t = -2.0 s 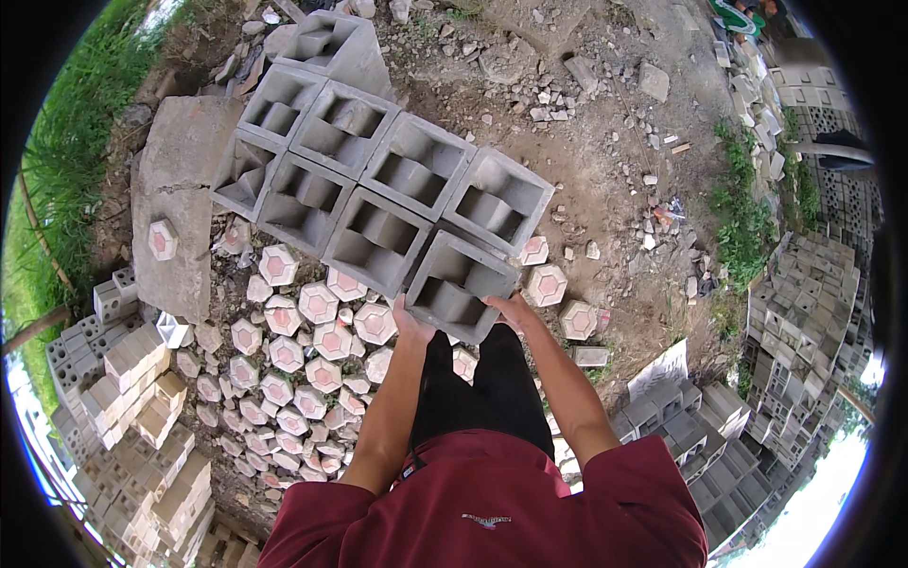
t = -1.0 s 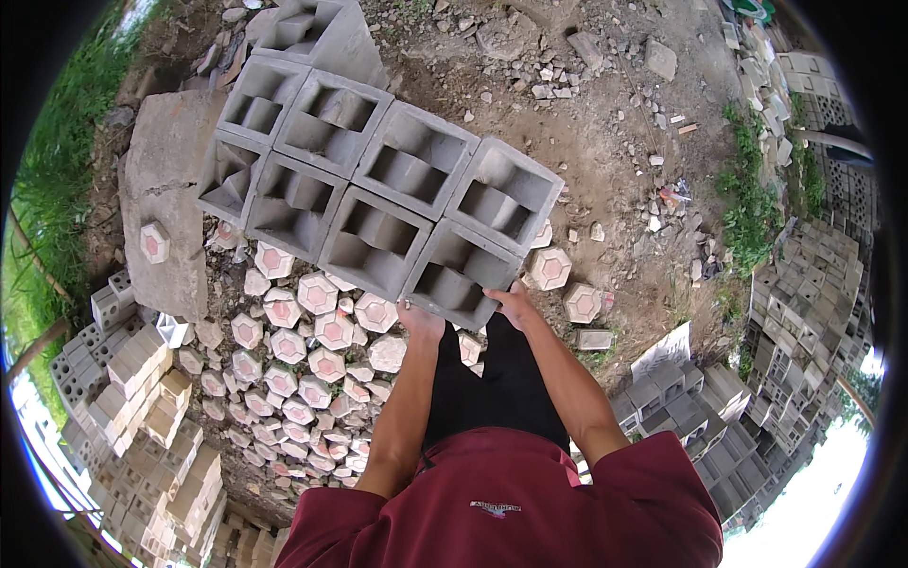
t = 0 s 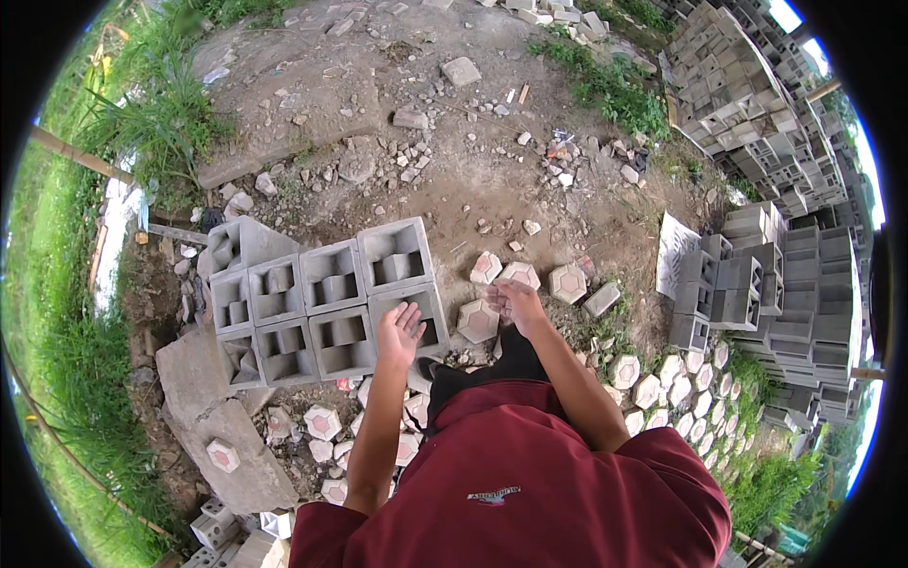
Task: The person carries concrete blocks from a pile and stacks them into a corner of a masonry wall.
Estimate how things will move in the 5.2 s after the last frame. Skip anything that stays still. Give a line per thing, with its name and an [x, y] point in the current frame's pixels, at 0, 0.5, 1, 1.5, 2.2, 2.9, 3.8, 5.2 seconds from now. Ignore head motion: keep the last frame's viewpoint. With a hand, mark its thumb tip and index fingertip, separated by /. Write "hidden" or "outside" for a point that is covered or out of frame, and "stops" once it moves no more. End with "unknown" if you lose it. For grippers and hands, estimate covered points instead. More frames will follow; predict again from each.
square gray concrete breeze block: [739, 274] [739, 274] [739, 274] [739, 274] [739, 274] [739, 274] [739, 274] [739, 247]
left hand: [395, 308]/[406, 303] [541, 248]/[551, 250] [622, 226]/[626, 235] [672, 176]/[673, 185] [700, 185]/[700, 194] [756, 221]/[752, 228] [753, 253]/[745, 255] [756, 257]/[744, 254]
right hand: [501, 284]/[495, 283] [609, 255]/[602, 256] [666, 266]/[661, 266] [696, 236]/[690, 237] [726, 220]/[720, 220] [754, 257]/[752, 256] [754, 286]/[747, 276] [743, 239]/[735, 243]

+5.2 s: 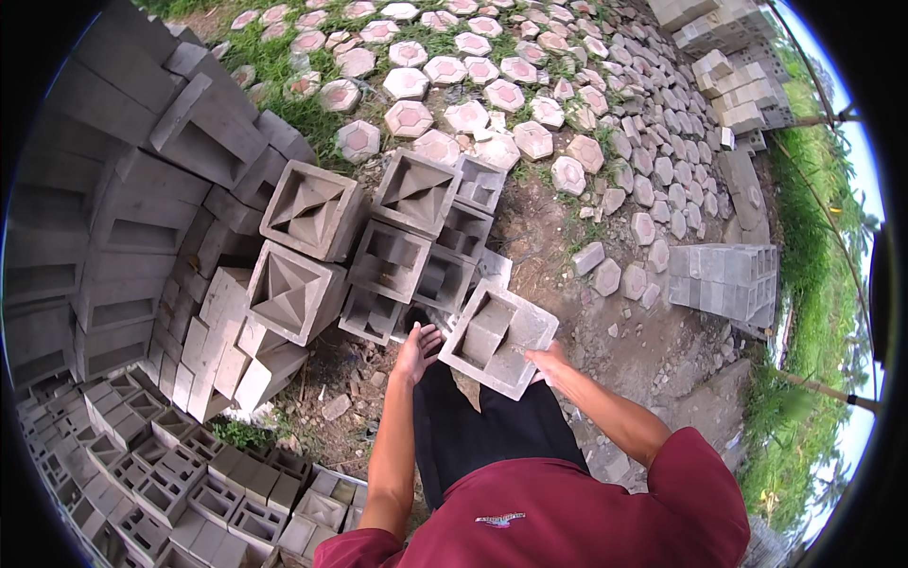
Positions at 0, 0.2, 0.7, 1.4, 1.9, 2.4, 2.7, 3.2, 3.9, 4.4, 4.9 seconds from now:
square gray concrete breeze block: [498, 338] [547, 371] [647, 458] [654, 470] [712, 431] [743, 413] [751, 401] [769, 385] [770, 372] [747, 351] [700, 331]
left hand: [416, 322]/[435, 326] [497, 333]/[504, 343] [616, 404]/[619, 411] [647, 406]/[641, 412] [706, 380]/[698, 387] [742, 380]/[735, 386] [742, 371]/[738, 376] [769, 350]/[765, 358] [780, 338]/[771, 345] [746, 329]/[741, 336] [695, 315]/[693, 319]
right hand: [523, 353]/[529, 343] [568, 397]/[573, 384] [658, 503]/[661, 491] [666, 508]/[662, 484] [716, 469]/[714, 449] [741, 441]/[735, 424] [757, 426]/[750, 412] [770, 399]/[767, 389] [767, 373]/[766, 368] [753, 349]/[745, 349] [709, 332]/[702, 333]

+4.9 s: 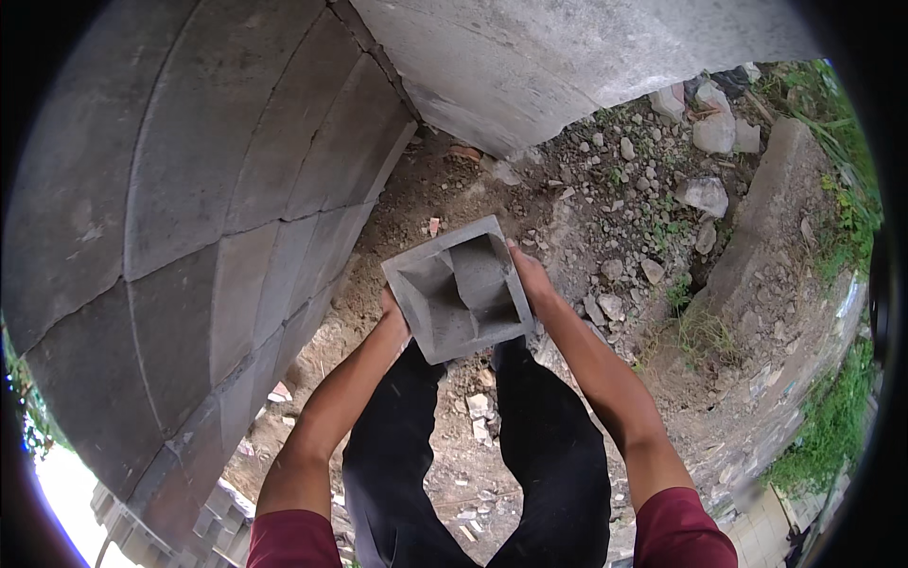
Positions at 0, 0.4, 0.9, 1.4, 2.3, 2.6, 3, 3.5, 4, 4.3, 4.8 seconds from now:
square gray concrete breeze block: [457, 290] [449, 246] [449, 236] [459, 244] [451, 243] [450, 240] [453, 221] [454, 184] [451, 183] [454, 189] [438, 227]
left hand: [396, 270]/[424, 264] [380, 241]/[403, 233] [378, 229]/[401, 214] [423, 217]/[409, 193] [425, 233]/[403, 208] [429, 259]/[417, 244] [437, 247]/[426, 231] [442, 213]/[428, 202] [439, 210]/[425, 204] [441, 216]/[432, 208] [423, 251]/[406, 247]
right hand: [510, 245]/[493, 264] [489, 209]/[484, 228] [488, 197]/[493, 211] [505, 174]/[515, 172] [511, 262]/[525, 253] [484, 256]/[493, 255] [495, 228]/[504, 224] [496, 182]/[504, 176] [483, 192]/[494, 185] [488, 199]/[489, 196] [472, 250]/[484, 256]

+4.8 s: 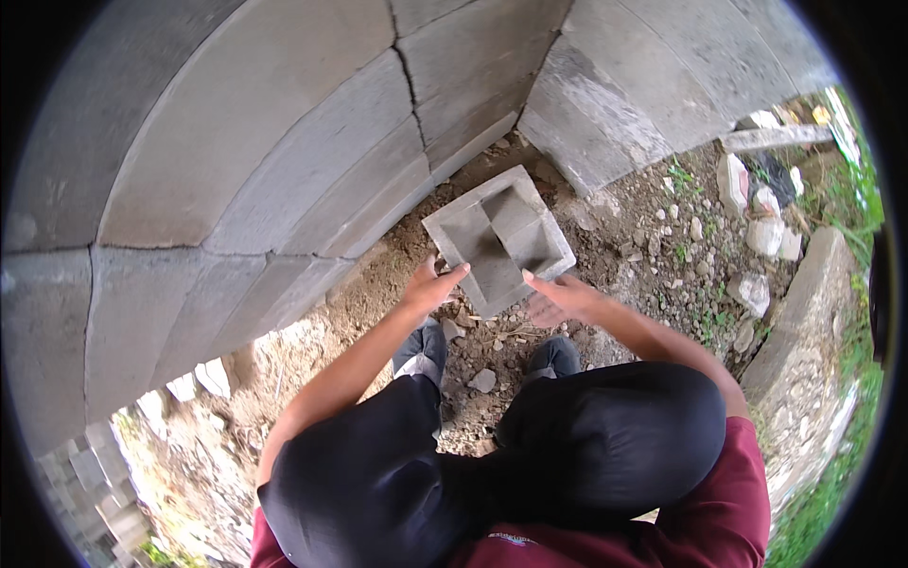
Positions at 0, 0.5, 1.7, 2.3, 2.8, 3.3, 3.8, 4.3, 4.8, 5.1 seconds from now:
square gray concrete breeze block: [498, 240] [506, 248] [499, 245] [496, 248] [505, 244] [493, 245] [498, 243] [495, 241] [520, 208] [529, 201]
orange brick fragment: hidden hidden hidden hidden hidden hidden [548, 200] [601, 223] stops
left hand: [467, 266]/[441, 259] [481, 259]/[445, 258] [467, 276]/[436, 256] [463, 277]/[434, 258] [468, 273]/[438, 257] [471, 281]/[453, 269] [473, 278]/[458, 272] [473, 279]/[460, 271] [498, 246]/[488, 240] [507, 240]/[493, 235]
right hand: [528, 282]/[532, 297] [546, 244]/[566, 231] [504, 147]/[502, 146] [499, 150]/[501, 153] [492, 167]/[499, 157] [583, 244]/[603, 246] [544, 201]/[548, 211] [562, 270]/[571, 273] [553, 233]/[556, 226] [563, 222]/[564, 217]

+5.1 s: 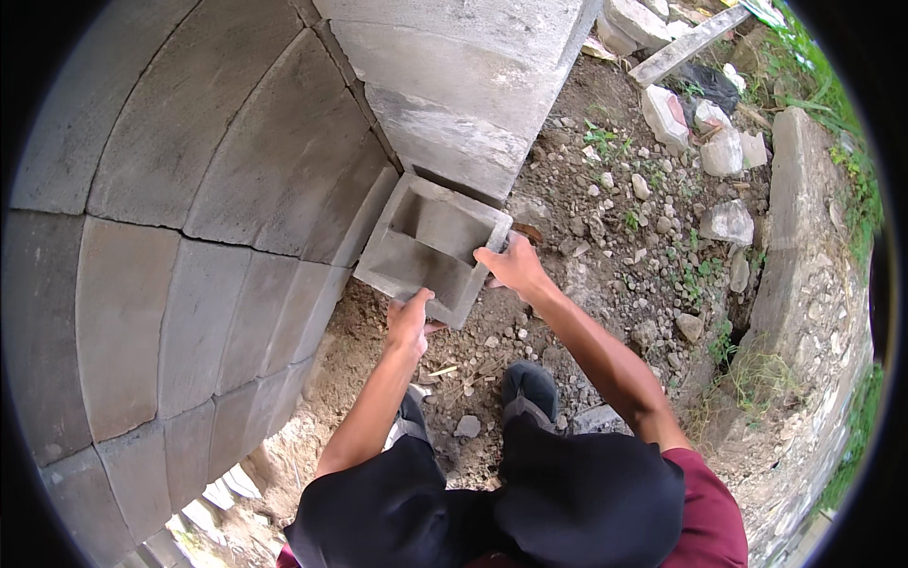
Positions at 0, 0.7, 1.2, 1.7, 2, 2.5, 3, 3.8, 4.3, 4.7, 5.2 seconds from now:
left hand: [431, 292]/[422, 289] [421, 279]/[410, 282] [474, 304]/[457, 284] [454, 317]/[453, 283] [453, 315]/[447, 289] [451, 314]/[445, 291] [451, 314]/[444, 292] [455, 320]/[448, 289] [451, 310]/[434, 277] [453, 309]/[433, 272] [456, 311]/[442, 274]
right hand: [478, 251]/[482, 243] [467, 240]/[474, 228] [519, 284]/[528, 271] [518, 309]/[527, 295] [484, 318]/[489, 303] [462, 308]/[468, 297] [463, 304]/[466, 292] [527, 281]/[529, 266] [566, 253]/[589, 231] [456, 286]/[481, 251] [526, 270]/[526, 258]

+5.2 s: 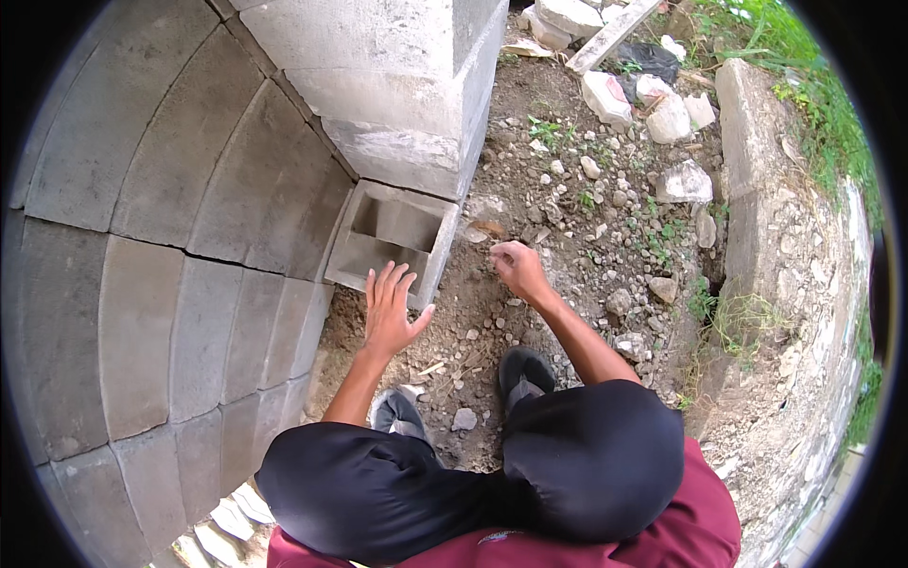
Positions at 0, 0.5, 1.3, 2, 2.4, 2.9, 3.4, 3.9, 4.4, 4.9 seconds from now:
small gray stone: hidden hidden [422, 332] [352, 305] [346, 301] [355, 298] [358, 299] [355, 300] [369, 300] [354, 296]
left hand: [432, 308]/[413, 276] [414, 302]/[410, 282] [422, 335]/[425, 326] [356, 293]/[355, 290] [351, 288]/[352, 287] [364, 292]/[359, 289] [368, 292]/[361, 289] [366, 293]/[358, 288] [375, 295]/[368, 293] [363, 291]/[357, 289]
right hand: [493, 262]/[492, 252] [452, 288]/[451, 278] [433, 333]/[433, 325] [440, 342]/[440, 335] [442, 341]/[443, 335] [444, 340]/[446, 334] [444, 339]/[444, 332] [452, 325]/[451, 320] [461, 316]/[460, 312] [462, 321]/[461, 318]

